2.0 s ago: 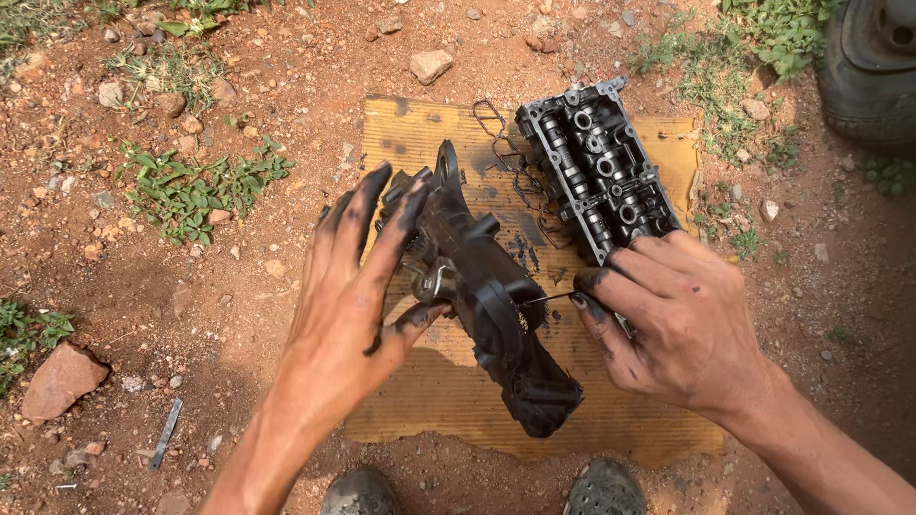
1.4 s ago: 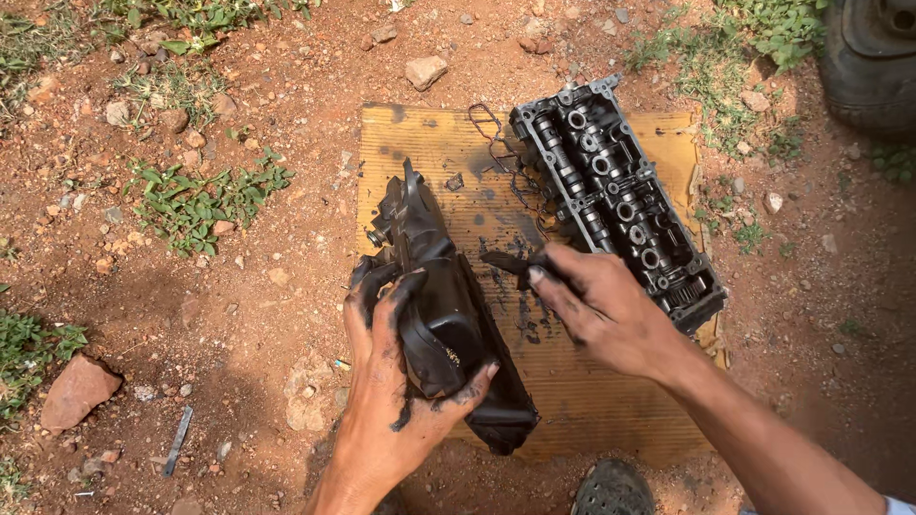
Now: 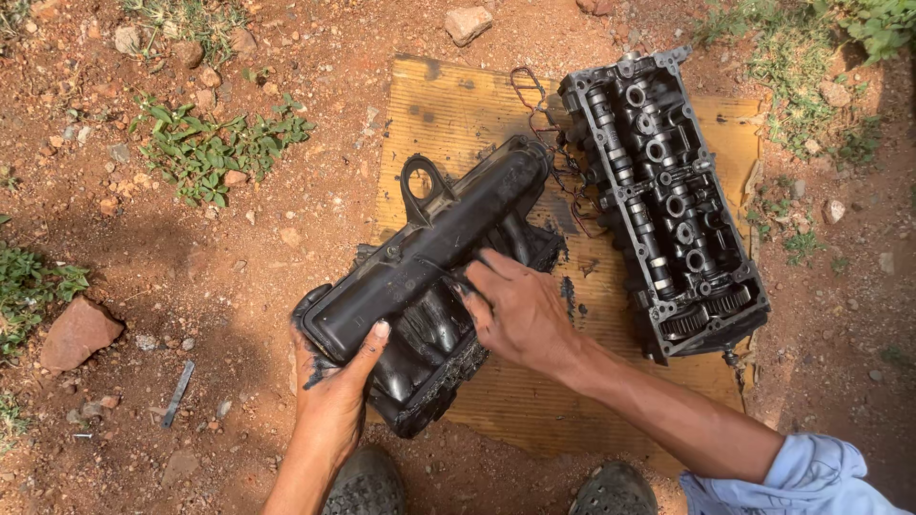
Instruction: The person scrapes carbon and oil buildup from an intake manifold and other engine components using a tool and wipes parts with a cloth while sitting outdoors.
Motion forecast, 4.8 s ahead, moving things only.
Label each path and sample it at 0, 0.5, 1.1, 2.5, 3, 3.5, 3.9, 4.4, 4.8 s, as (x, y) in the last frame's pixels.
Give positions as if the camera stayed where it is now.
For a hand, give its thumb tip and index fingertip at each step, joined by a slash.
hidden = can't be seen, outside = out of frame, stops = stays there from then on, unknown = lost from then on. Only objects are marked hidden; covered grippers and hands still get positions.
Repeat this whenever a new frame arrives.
black plastic intake manifold: (426, 286) (424, 285) (420, 270) (431, 261) (432, 260) (426, 256) (439, 254) (444, 243) (452, 238)
yellow-handled scraper knife: (461, 282) (506, 231) (501, 216) (578, 245) (575, 263) (561, 300) (542, 298) (537, 301) (528, 315)
left hand: (384, 332)/(337, 298) (378, 328)/(333, 303) (360, 300)/(313, 283) (419, 283)/(343, 232) (402, 267)/(328, 226) (335, 267)/(305, 271) (407, 250)/(314, 244) (413, 253)/(346, 226) (413, 247)/(340, 219)
right hand: (483, 285)/(489, 284) (513, 249)/(503, 242) (515, 237)/(509, 225) (524, 264)/(521, 251) (545, 279)/(538, 261) (578, 319)/(587, 311) (559, 335)/(566, 326) (564, 325)/(562, 320) (544, 332)/(538, 332)

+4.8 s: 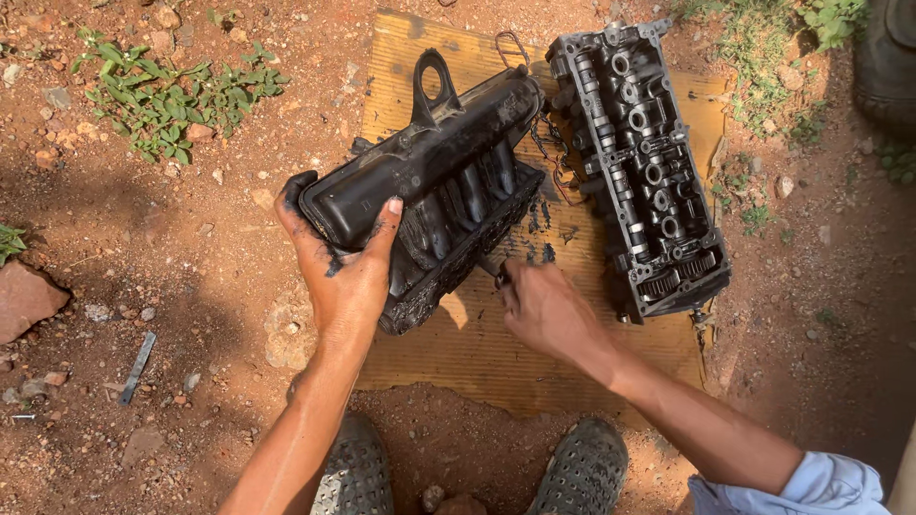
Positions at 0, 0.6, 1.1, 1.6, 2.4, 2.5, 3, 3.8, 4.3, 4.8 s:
black plastic intake manifold: (432, 193) (427, 176) (427, 171) (426, 174) (425, 171) (427, 180) (422, 171) (427, 165) (438, 169) (442, 170)
yellow-handled scraper knife: (501, 278) (484, 263) (482, 277) (480, 288) (500, 265) (491, 267) (477, 273) (479, 275) (508, 256) (490, 275)
left hand: (392, 201)/(310, 169) (386, 193)/(309, 168) (383, 186)/(301, 164) (376, 188)/(285, 175) (362, 193)/(274, 204) (363, 190)/(278, 192) (360, 187)/(292, 188) (353, 208)/(301, 234) (361, 224)/(343, 233) (359, 225)/(349, 232)
right hand: (517, 294)/(511, 295) (507, 287)/(501, 278) (510, 307)/(497, 294) (498, 312)/(489, 309) (506, 279)/(493, 264) (516, 272)/(503, 265) (492, 296)/(481, 299) (487, 303)/(483, 308) (517, 267)/(523, 270) (498, 279)/(491, 266)

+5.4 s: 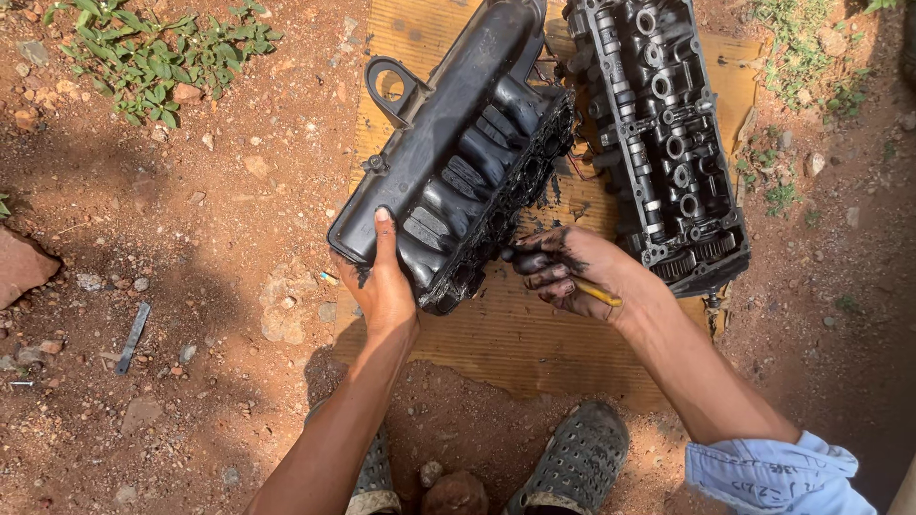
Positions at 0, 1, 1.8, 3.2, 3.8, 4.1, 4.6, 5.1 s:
yellow-handled scraper knife: (561, 275) (543, 235) (475, 217) (550, 270) (517, 254) (535, 256) (492, 245) (489, 261)
left hand: (383, 215)/(338, 235) (369, 206)/(336, 217) (352, 189)/(341, 203) (384, 187)/(325, 208) (392, 192)/(341, 200) (385, 194)/(327, 212) stops
right hand: (521, 242)/(505, 257) (531, 254)/(535, 241) (478, 236)/(486, 233) (512, 260)/(525, 263) (512, 258)/(523, 264) (504, 253)/(518, 251) (499, 257)/(499, 261) (496, 263)/(484, 260)

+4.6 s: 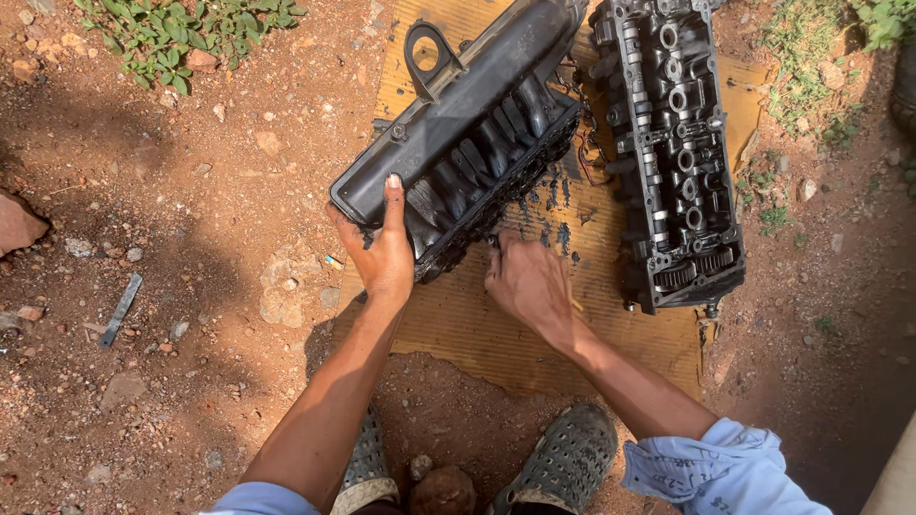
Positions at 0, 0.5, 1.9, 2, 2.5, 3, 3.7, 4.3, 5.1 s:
black plastic intake manifold: (465, 132) (462, 135) (449, 139) (455, 133) (505, 137) (515, 134) (585, 233) (549, 319) hidden
yellow-handled scraper knife: (495, 246) (492, 262) (496, 293) (456, 269) (540, 314) (579, 334) (731, 350) (613, 409) outside
left hand: (396, 185)/(333, 201) (393, 183)/(328, 204) (386, 190)/(323, 206) (388, 192)/(329, 205) (513, 115)/(457, 51) (617, 57)/outside (559, 281)/(593, 143) (529, 335)/(569, 338) outside
right hand: (502, 259)/(500, 262) (499, 263)/(486, 260) (473, 291)/(473, 269) (464, 278)/(463, 276) (529, 277)/(521, 298) (575, 301)/(565, 312) (739, 387)/(761, 371) (640, 462)/(608, 406) outside

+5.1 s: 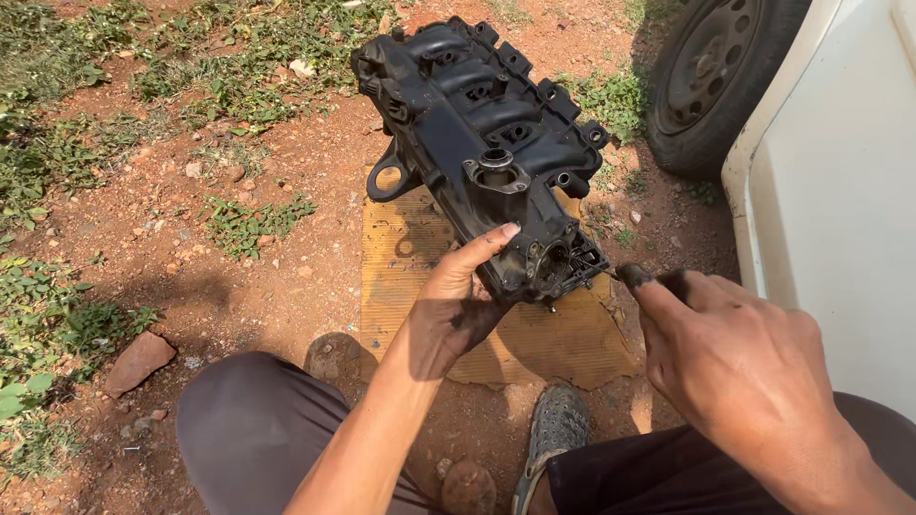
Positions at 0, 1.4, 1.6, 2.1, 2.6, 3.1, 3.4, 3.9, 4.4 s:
black plastic intake manifold: (475, 150) (447, 133) (411, 127) (391, 136) (401, 133) (418, 130) (416, 126) (393, 125) (404, 133)
yellow-handled scraper knife: (630, 279) (517, 345) (511, 311) (517, 308) (472, 236) (478, 261) (485, 321) (517, 308) (518, 334)
left hand: (507, 230)/(519, 217) (450, 220)/(465, 210) (420, 208)/(435, 199) (395, 199)/(406, 193) (416, 204)/(433, 194) (427, 222)/(445, 212) (423, 223)/(442, 215) (397, 192)/(412, 184) (395, 190)/(412, 185)
right hand: (645, 317)/(648, 294) (512, 316)/(496, 321) (517, 328)/(504, 335) (518, 333)/(507, 326) (493, 255)/(488, 249) (480, 281)/(475, 274) (472, 290)/(474, 292) (513, 334)/(515, 312) (525, 325)/(507, 312)

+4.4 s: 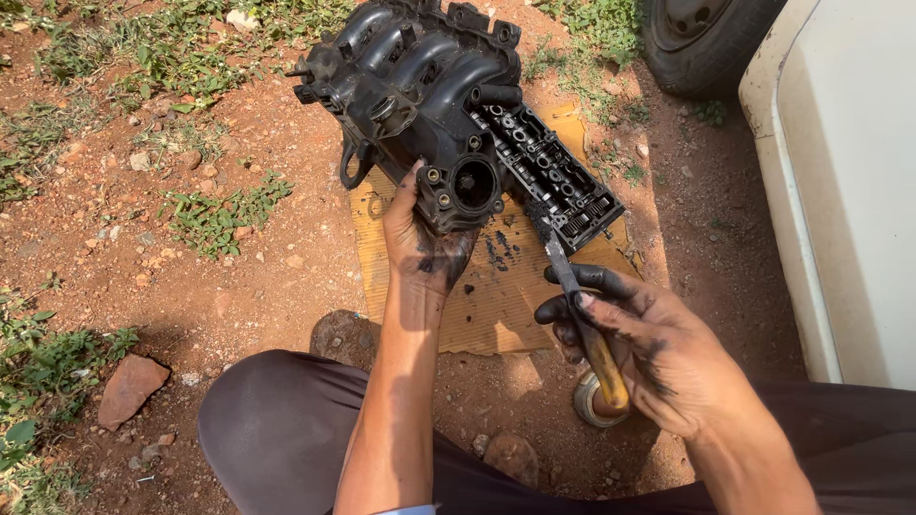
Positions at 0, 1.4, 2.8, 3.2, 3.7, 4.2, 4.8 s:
black plastic intake manifold: (415, 103) (435, 108) (416, 225) (408, 221) (407, 227) (418, 219) (412, 228)
yellow-handled scraper knife: (584, 318) (531, 237) (504, 259) (489, 257) (485, 263) (476, 243) (478, 249)
left hand: (414, 173)/(431, 164) (441, 185)/(462, 173) (475, 260)/(461, 259) (467, 276)/(463, 276) (467, 276)/(460, 270) (481, 278)/(462, 269) (486, 273)/(480, 273)
right hand: (592, 308)/(566, 294) (541, 274)/(533, 280) (522, 279)/(509, 273) (520, 280)/(499, 265) (522, 281)/(499, 270) (491, 261)/(483, 255) (496, 265)/(485, 260)

